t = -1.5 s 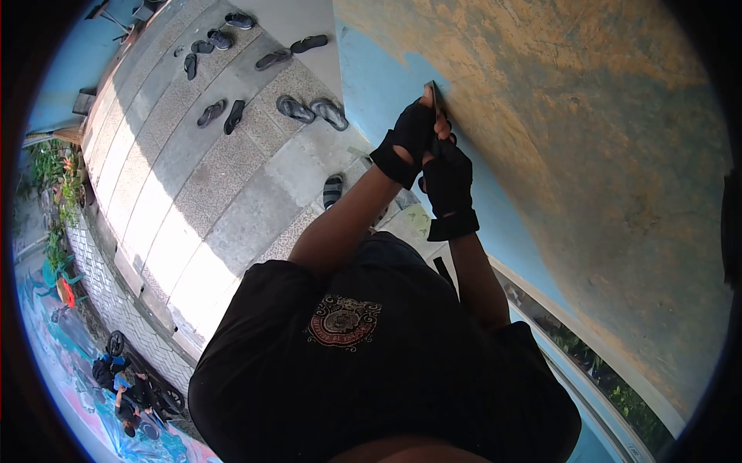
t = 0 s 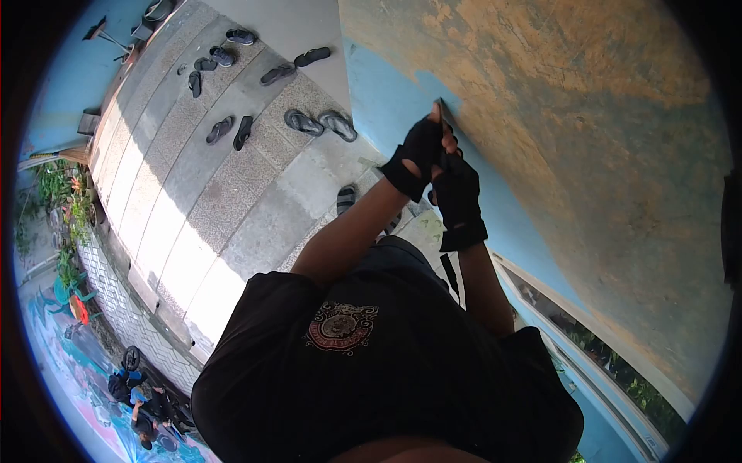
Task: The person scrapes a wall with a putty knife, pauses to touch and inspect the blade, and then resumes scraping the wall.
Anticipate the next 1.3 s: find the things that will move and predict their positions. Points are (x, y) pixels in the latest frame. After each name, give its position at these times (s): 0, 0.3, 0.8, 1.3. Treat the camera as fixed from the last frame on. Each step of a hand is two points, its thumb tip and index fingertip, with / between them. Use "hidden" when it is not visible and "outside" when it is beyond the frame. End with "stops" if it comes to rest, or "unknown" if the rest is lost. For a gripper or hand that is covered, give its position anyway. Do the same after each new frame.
metal putty knife: (443, 130) (390, 121) (436, 163) (423, 206)
left hand: (430, 104)/(441, 128) (377, 94)/(393, 115) (384, 132)/(398, 136) (399, 180)/(393, 191)
right hand: (434, 166)/(436, 156) (383, 160)/(390, 137) (426, 203)/(437, 171) (403, 244)/(425, 209)

